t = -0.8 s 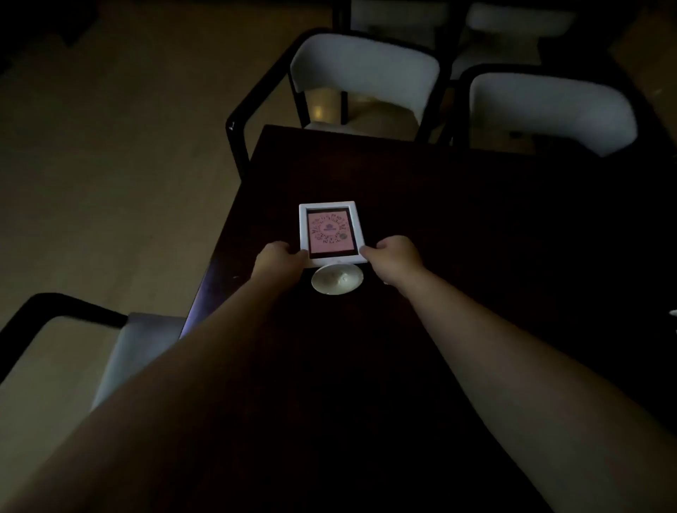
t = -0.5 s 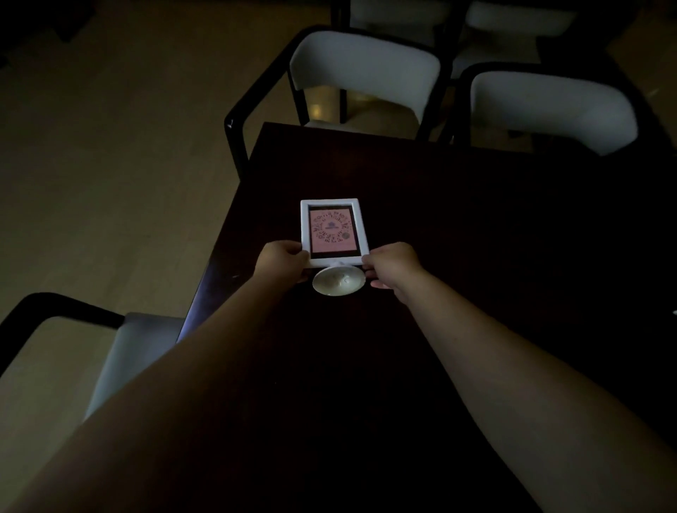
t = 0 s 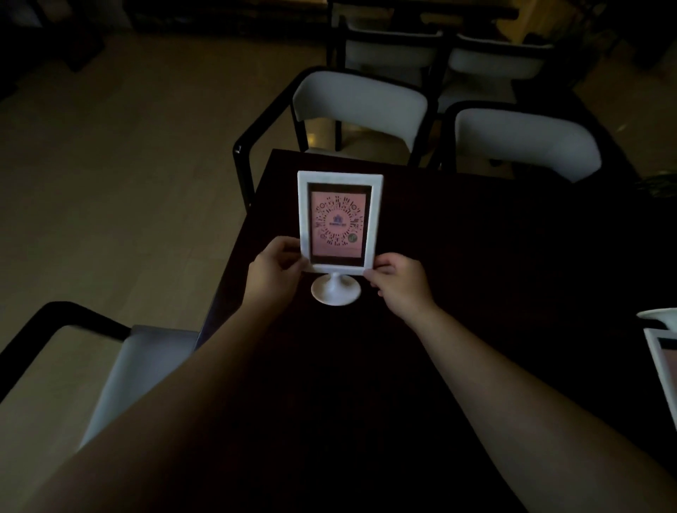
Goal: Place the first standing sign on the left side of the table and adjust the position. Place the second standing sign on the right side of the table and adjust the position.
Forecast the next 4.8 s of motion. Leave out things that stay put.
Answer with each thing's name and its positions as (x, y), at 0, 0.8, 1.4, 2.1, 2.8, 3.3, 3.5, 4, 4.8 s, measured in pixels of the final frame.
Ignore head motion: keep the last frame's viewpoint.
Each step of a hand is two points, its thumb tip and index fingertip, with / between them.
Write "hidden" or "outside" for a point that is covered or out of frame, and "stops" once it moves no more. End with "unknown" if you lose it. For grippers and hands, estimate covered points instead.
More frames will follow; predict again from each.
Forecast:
white sign stand with pink card: (338, 227) (345, 282) (348, 279) (361, 244) stops
left hand: (305, 261)/(304, 248) (322, 315)/(305, 284) (340, 358)/(333, 319) (355, 322)/(347, 284) (372, 352)/(353, 291) outside/(569, 435) outside outside (643, 369)/(669, 341)
right hand: (365, 273)/(368, 267) (367, 317)/(374, 308) (354, 350)/(354, 327) (365, 312)/(365, 291) (408, 361)/(427, 319) outside outside outside outside

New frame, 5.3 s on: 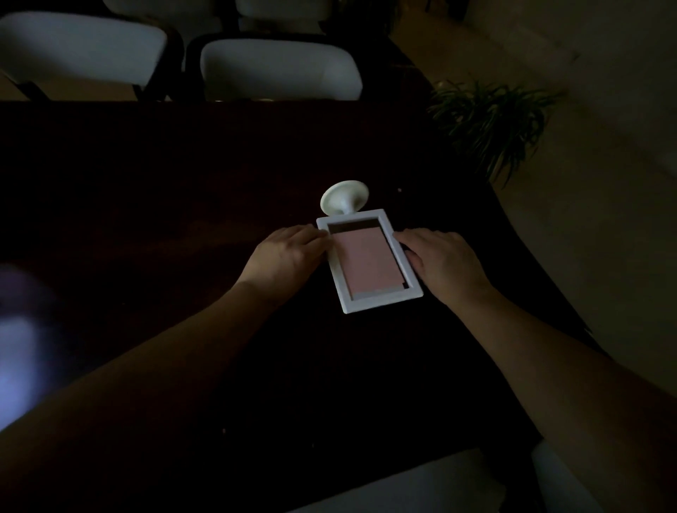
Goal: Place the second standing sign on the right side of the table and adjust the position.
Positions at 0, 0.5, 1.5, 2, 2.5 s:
white sign stand with pink and green card: (367, 257) (351, 213) (342, 210) (343, 211) (341, 196)
left hand: (316, 257)/(323, 241) (301, 226)/(305, 224) (339, 323)/(305, 258) (350, 339)/(325, 278) (346, 314)/(323, 263)
right hand: (409, 253)/(400, 231) (390, 216)/(386, 209) (357, 292)/(362, 251) (356, 314)/(345, 268) (346, 299)/(339, 258)

